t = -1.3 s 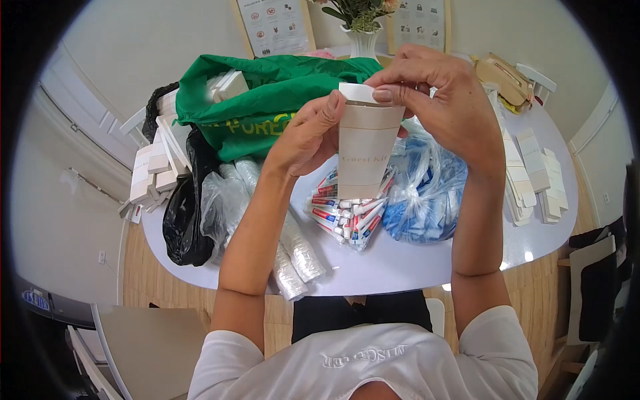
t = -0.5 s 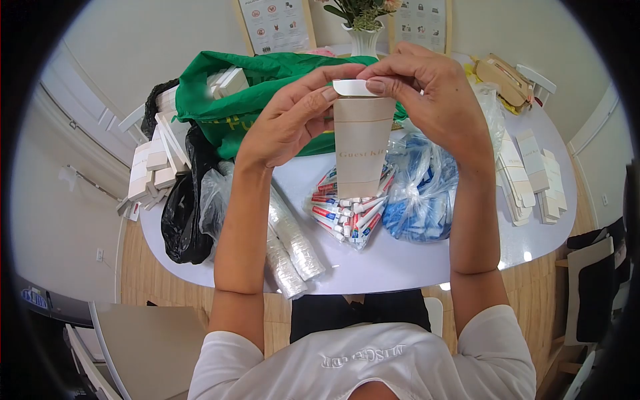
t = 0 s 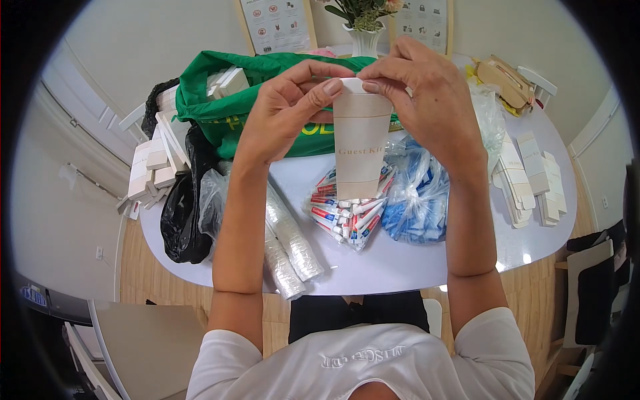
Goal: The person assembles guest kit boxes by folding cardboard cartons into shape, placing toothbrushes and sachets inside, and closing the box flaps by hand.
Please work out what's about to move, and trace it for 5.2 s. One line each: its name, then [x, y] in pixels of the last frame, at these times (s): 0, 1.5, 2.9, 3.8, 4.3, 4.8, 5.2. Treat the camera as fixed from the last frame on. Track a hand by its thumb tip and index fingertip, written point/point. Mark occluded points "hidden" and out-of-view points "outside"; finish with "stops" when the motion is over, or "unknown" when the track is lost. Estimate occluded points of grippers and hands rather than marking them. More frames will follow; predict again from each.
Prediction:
white and beige Guest Kit carton: [361, 142] [358, 145] [359, 144] [361, 150] [359, 150] [358, 149] [351, 127]
left hand: [334, 81]/[346, 70] [333, 93]/[355, 96] [340, 98]/[363, 96] [331, 93]/[336, 85] [325, 107]/[340, 89] [332, 123]/[338, 102] [314, 85]/[292, 73]
right hand: [373, 79]/[371, 73] [374, 83]/[372, 76] [390, 87]/[381, 74] [389, 98]/[378, 90] [391, 103]/[385, 97] [374, 109]/[376, 101] [363, 95]/[362, 61]

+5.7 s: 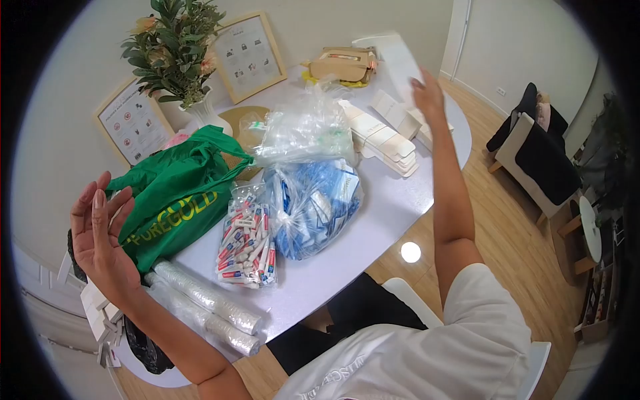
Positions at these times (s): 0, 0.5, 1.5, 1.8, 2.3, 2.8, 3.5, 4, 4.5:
white and beige Guest Kit carton: [398, 66] [426, 112] stops
white and beige Guest Kit carton: [377, 132] [368, 127] [382, 125] [440, 153] [422, 162] [429, 151] [421, 164] [419, 157] [456, 172]
left hand: [97, 197]/[96, 180] [162, 176]/[161, 166] [380, 168]/[387, 145] [376, 175]/[385, 149] [374, 176]/[387, 149] [379, 139]/[378, 136] [377, 135]/[369, 135] [385, 138]/[377, 133] [415, 105]/[408, 128]
right hand: [414, 85]/[415, 65] [380, 148]/[390, 129] [404, 133]/[398, 130] [459, 158]/[450, 146] [440, 169]/[436, 161] [454, 155]/[448, 148] [442, 173]/[438, 167] [438, 163]/[437, 158] [488, 163]/[479, 151]

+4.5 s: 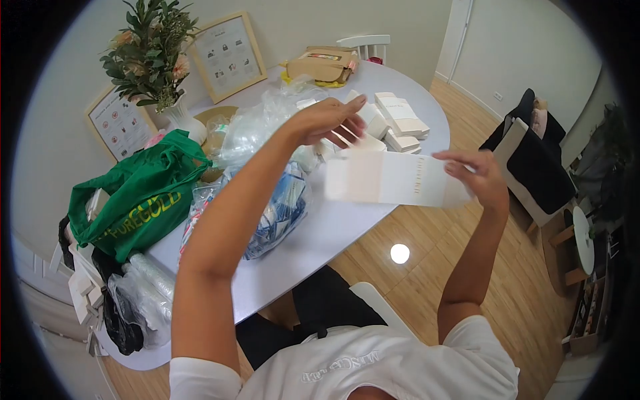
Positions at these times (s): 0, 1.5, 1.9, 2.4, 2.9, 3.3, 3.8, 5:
white and beige Guest Kit carton: [398, 179] [98, 208] [92, 215] [95, 206] [96, 217] [96, 213] [109, 206] [100, 209]
left hand: [366, 106]/[361, 130] [84, 185]/[106, 176] [77, 194]/[95, 182] [80, 187]/[104, 168] [68, 193]/[93, 177] [75, 186]/[97, 173] [104, 178]/[115, 172] [84, 184]/[99, 164]
right hand: [447, 169]/[438, 155] [137, 223]/[113, 217] [130, 224]/[106, 225] [133, 212]/[109, 200] [137, 228]/[107, 201] [113, 229]/[113, 194] [123, 227]/[131, 218] [122, 223]/[117, 190]

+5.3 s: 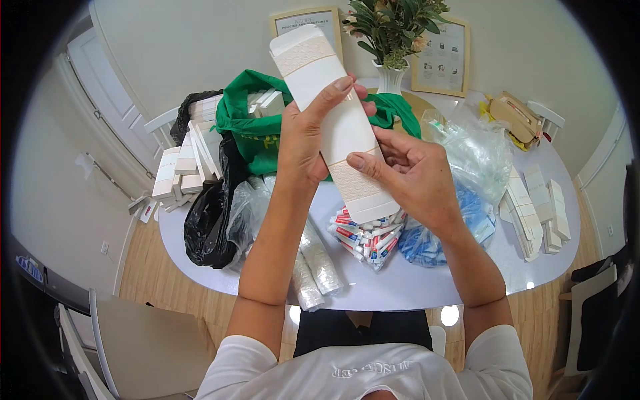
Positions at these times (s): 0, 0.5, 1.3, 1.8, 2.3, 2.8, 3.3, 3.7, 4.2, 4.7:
white and beige Guest Kit carton: [335, 123] [346, 124] [321, 112] [325, 122] [336, 126] [312, 111] [306, 111] [298, 111] [311, 109] [303, 107]
left hand: [344, 81]/[349, 78] [359, 91]/[360, 81] [331, 85]/[328, 86] [323, 98]/[347, 86] [341, 107]/[357, 96] [335, 105]/[347, 85] [337, 105]/[338, 87] [312, 101]/[326, 84] [334, 107]/[344, 83] [326, 100]/[333, 79]
right hand: [354, 163]/[357, 144] [365, 143]/[366, 140] [363, 169]/[363, 151] [393, 165]/[384, 140] [376, 174]/[384, 162] [357, 185]/[367, 165] [354, 177]/[357, 167] [351, 180]/[355, 158] [359, 180]/[363, 167] [358, 163]/[397, 143]

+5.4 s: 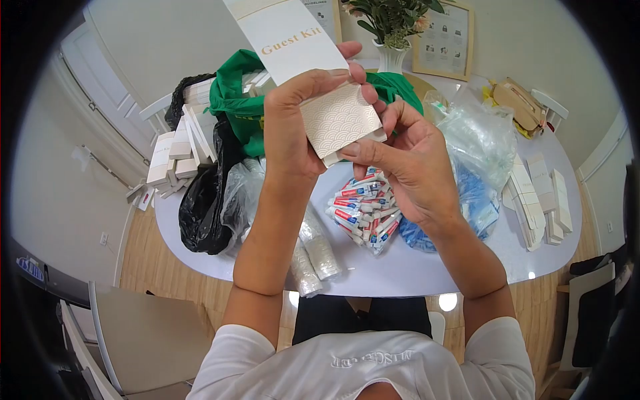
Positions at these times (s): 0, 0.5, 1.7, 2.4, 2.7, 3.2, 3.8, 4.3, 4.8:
white and beige Guest Kit carton: [312, 72] [305, 75] [318, 65] [325, 87] [337, 105] [311, 108] [320, 114] [347, 135] [361, 139]
left hand: [334, 76]/[352, 51] [322, 74]/[351, 52] [350, 77]/[365, 63] [343, 60]/[337, 50] [355, 71]/[361, 59] [324, 64]/[331, 50] [344, 80]/[357, 70] [388, 122]/[387, 108] [394, 136]/[390, 120]
right hand: [358, 146]/[384, 131] [353, 141]/[378, 110] [363, 113]/[388, 87] [365, 130]/[355, 109] [358, 140]/[355, 123] [418, 101]/[411, 97] [407, 156]/[408, 152] [409, 40]/[407, 34] [425, 99]/[413, 101]

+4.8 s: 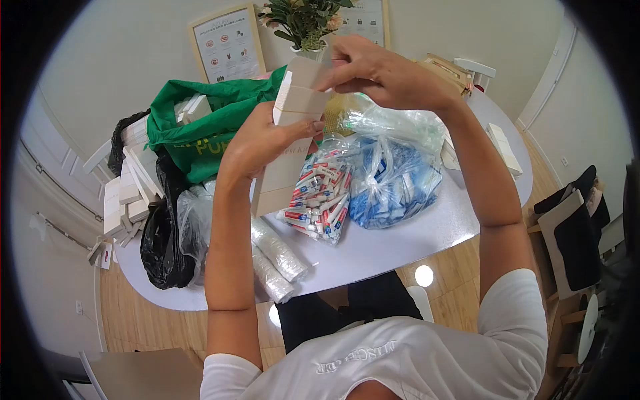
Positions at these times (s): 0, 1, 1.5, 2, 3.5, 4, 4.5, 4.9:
white and beige Guest Kit carton: [291, 138] [300, 149] [305, 147] [309, 146] [288, 128] [276, 118] [283, 121] [307, 130]
blue sachet: hidden hidden [391, 145] [405, 146] hidden hidden hidden hidden
toothbrush in clear wrapper: hidden hidden hidden hidden hidden hidden [384, 68] [398, 32]
left hand: [319, 127]/[315, 115] [334, 135]/[328, 125] [342, 137]/[335, 126] [342, 135]/[336, 125] [313, 128]/[312, 104] [302, 112]/[297, 96] [310, 115]/[304, 97] [325, 130]/[328, 112]
right hand: [342, 87]/[331, 92] [380, 159]/[376, 157] [403, 149]/[407, 147] [407, 154]/[408, 145] [350, 68]/[345, 77] [364, 115]/[366, 109] [384, 66]/[378, 44] [438, 5]/outside

